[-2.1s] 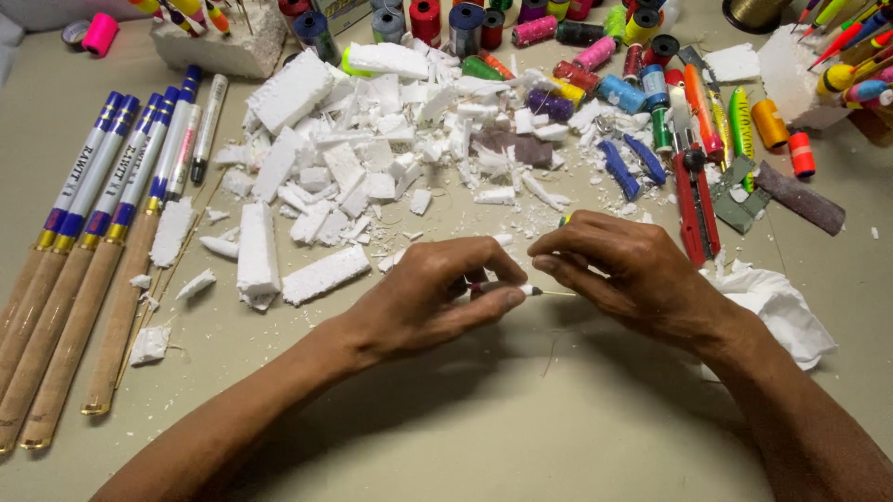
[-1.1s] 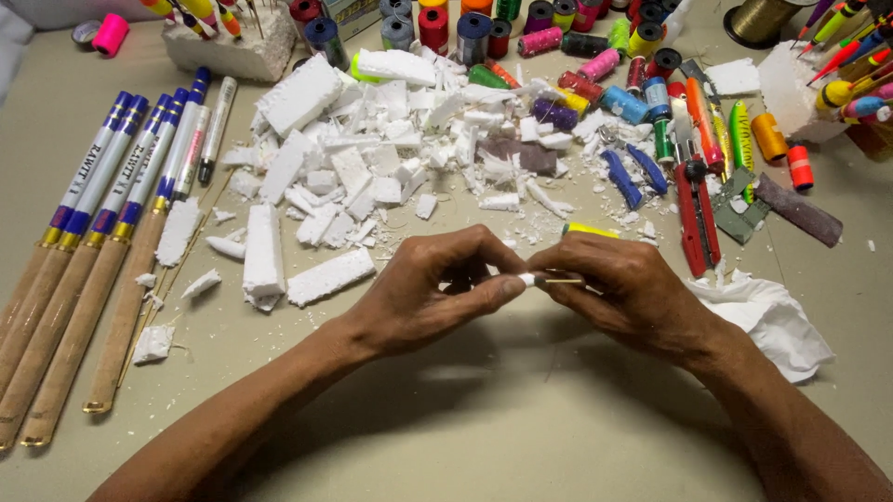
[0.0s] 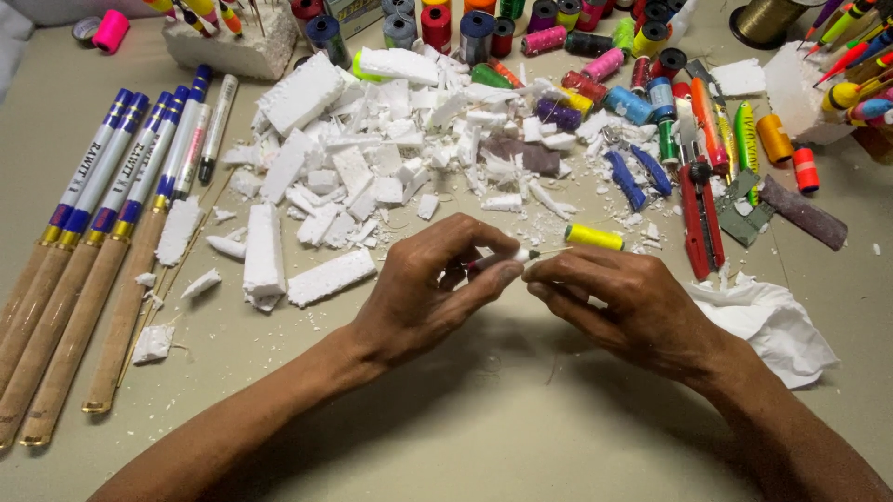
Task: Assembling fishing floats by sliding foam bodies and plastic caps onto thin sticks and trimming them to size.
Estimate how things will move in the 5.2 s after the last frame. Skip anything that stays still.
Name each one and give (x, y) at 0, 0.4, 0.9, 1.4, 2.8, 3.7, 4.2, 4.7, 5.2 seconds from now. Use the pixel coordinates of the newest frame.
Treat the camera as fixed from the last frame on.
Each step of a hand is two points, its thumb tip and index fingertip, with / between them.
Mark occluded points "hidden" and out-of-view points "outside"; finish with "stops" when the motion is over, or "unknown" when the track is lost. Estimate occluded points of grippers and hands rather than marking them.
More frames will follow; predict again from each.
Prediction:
white foam fishing float on a thin stick: (511, 257) (526, 292) (507, 259) (527, 296) (509, 265) (505, 260) (526, 306) (509, 251) (506, 271)
left hand: (516, 271)/(513, 252) (526, 307)/(529, 292) (514, 272)/(511, 259) (524, 306)/(521, 297) (512, 282)/(510, 269) (510, 274)/(508, 263) (521, 320)/(523, 306) (511, 264)/(503, 248) (511, 285)/(513, 269)
right hand: (540, 296)/(529, 284) (553, 283)/(537, 267) (536, 292)/(543, 287) (550, 293)/(529, 278) (535, 299)/(537, 289) (536, 295)/(536, 293) (549, 283)/(532, 265) (538, 296)/(523, 281) (536, 281)/(536, 272)

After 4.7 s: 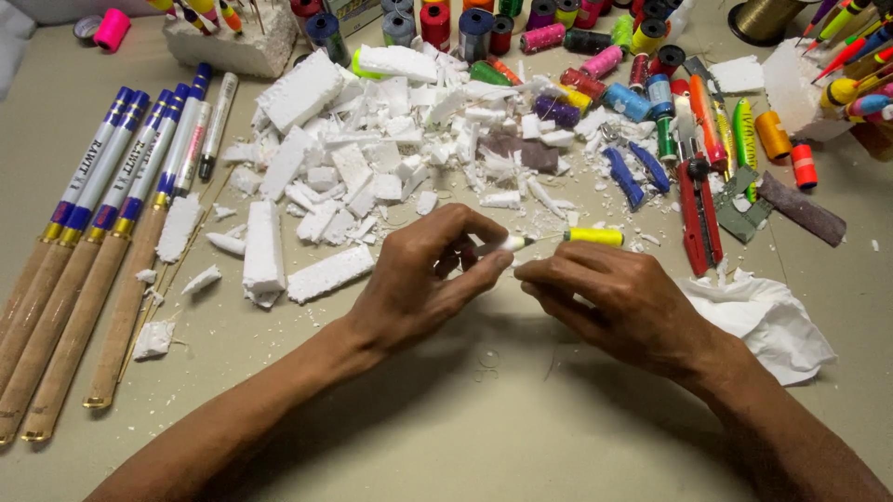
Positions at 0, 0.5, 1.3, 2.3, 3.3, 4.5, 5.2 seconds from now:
white foam fishing float on a thin stick: (505, 245) (503, 266) (504, 229) (476, 164) (478, 152) stops
left hand: (508, 259)/(499, 243) (508, 280)/(509, 264) (506, 245)/(511, 230) (480, 179)/(475, 161) (482, 172)/(474, 152) (482, 165)/(470, 145) (479, 171)/(473, 152)
right hand: (534, 291)/(520, 276) (532, 276)/(533, 267) (531, 230)/(525, 217) (505, 187)/(504, 178) (511, 215)/(495, 200) (507, 211)/(492, 195) (505, 208)/(496, 196)

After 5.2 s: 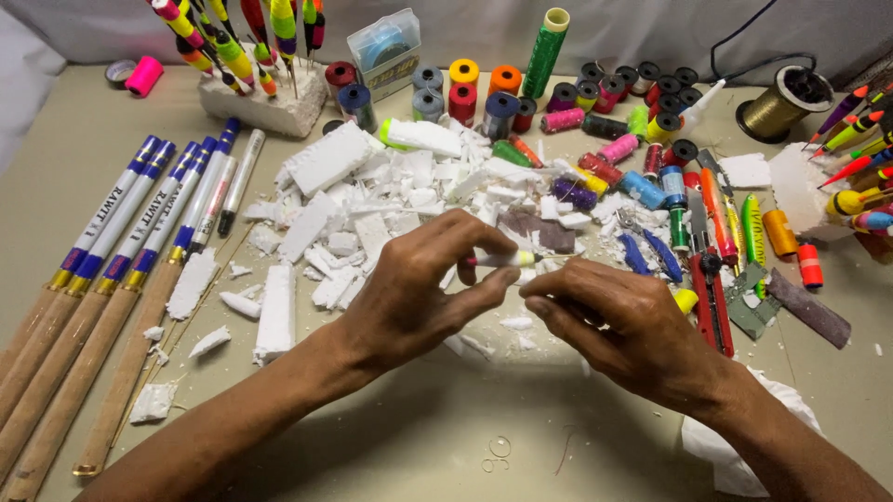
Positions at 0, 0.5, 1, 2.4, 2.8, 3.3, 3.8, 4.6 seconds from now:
white foam fishing float on a thin stick: (508, 259) (513, 289) (528, 295) (511, 260) (523, 305) (516, 264) (515, 280) (523, 306)
left hand: (512, 274)/(508, 257) (515, 307)/(515, 291) (530, 310)/(526, 293) (517, 276)/(508, 261) (527, 322)/(528, 308) (524, 280)/(514, 262) (518, 298)/(516, 283) (527, 321)/(526, 308)
right hand: (534, 310)/(526, 296) (550, 286)/(546, 277) (550, 298)/(530, 275) (540, 316)/(530, 305) (553, 286)/(546, 275) (539, 308)/(522, 290) (549, 297)/(545, 300) (556, 281)/(556, 295)

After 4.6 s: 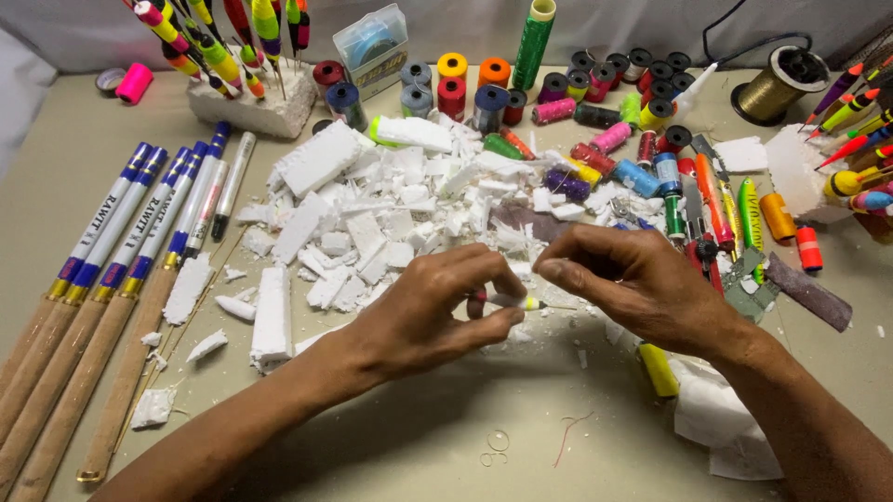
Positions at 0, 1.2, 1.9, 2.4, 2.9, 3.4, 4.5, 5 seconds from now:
white foam fishing float on a thin stick: (512, 300) (498, 262) (511, 299) (506, 265) (509, 296) (498, 260) stops
left hand: (516, 315)/(515, 302) (504, 280)/(500, 266) (514, 315)/(511, 303) (515, 280)/(500, 267) (512, 309)/(509, 298) (509, 272)/(500, 260) stops
right hand: (545, 274)/(546, 288) (522, 312)/(517, 306) (542, 282)/(531, 275) (526, 303)/(505, 280) (538, 288)/(537, 278) (524, 307)/(513, 292) (529, 303)/(525, 294) (528, 303)/(521, 293)

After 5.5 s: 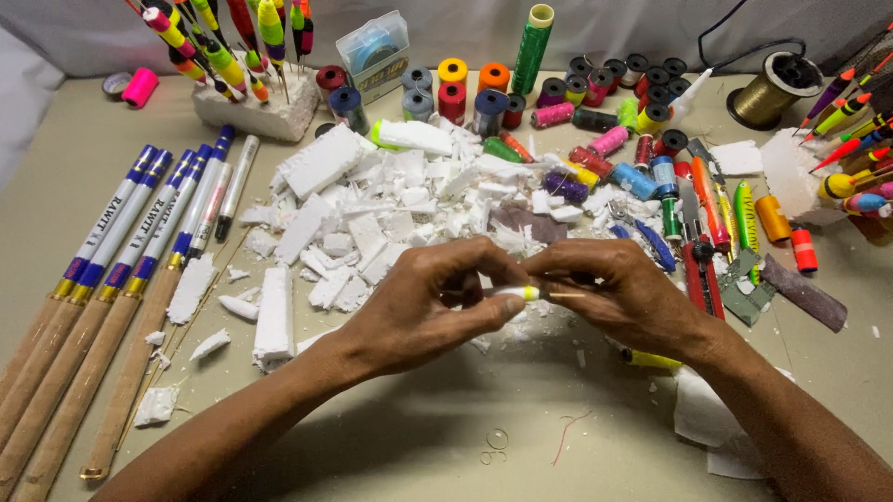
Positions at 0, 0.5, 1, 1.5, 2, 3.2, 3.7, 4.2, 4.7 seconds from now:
white foam fishing float on a thin stick: (513, 293) (495, 260) (494, 278) (510, 295) (498, 261) (491, 252) (498, 279) (511, 292) (494, 253)
left hand: (521, 304)/(524, 293) (501, 270)/(498, 255) (496, 297)/(498, 281) (515, 304)/(512, 300) (502, 266)/(502, 259) (502, 264)/(493, 249) (510, 297)/(507, 274) (517, 306)/(520, 287) (504, 266)/(494, 253)
right hand: (537, 295)/(520, 279) (524, 305)/(510, 297) (533, 289)/(538, 292) (534, 288)/(518, 276) (523, 300)/(511, 292) (521, 298)/(511, 287) (531, 284)/(531, 281) (536, 283)/(516, 279) (518, 298)/(505, 292)

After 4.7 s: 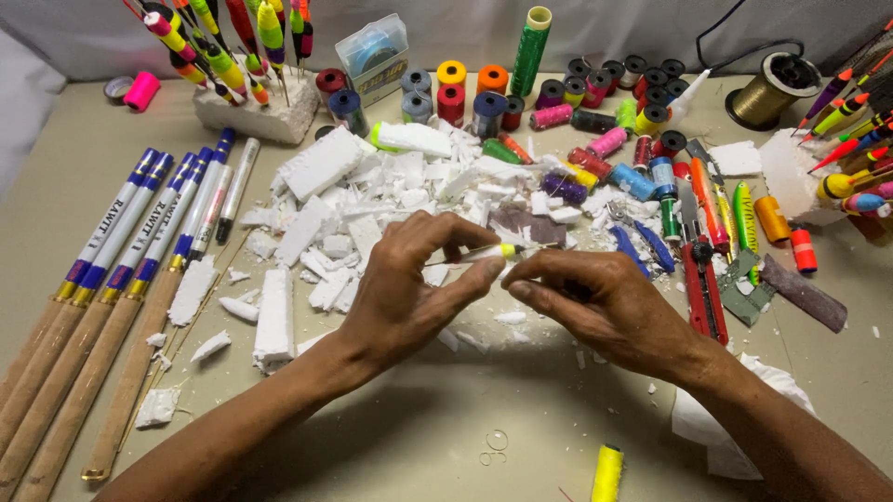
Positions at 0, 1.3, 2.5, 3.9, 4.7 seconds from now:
white foam fishing float on a thin stick: (491, 252) (486, 255) (505, 292) (505, 289) (497, 266)
left hand: (501, 265)/(492, 252) (499, 271)/(485, 252) (508, 307)/(509, 293) (510, 301)/(508, 288) (502, 280)/(506, 259)
right hand: (516, 297)/(503, 292) (523, 295)/(511, 284) (535, 275)/(519, 265) (532, 281)/(516, 272) (515, 294)/(519, 296)

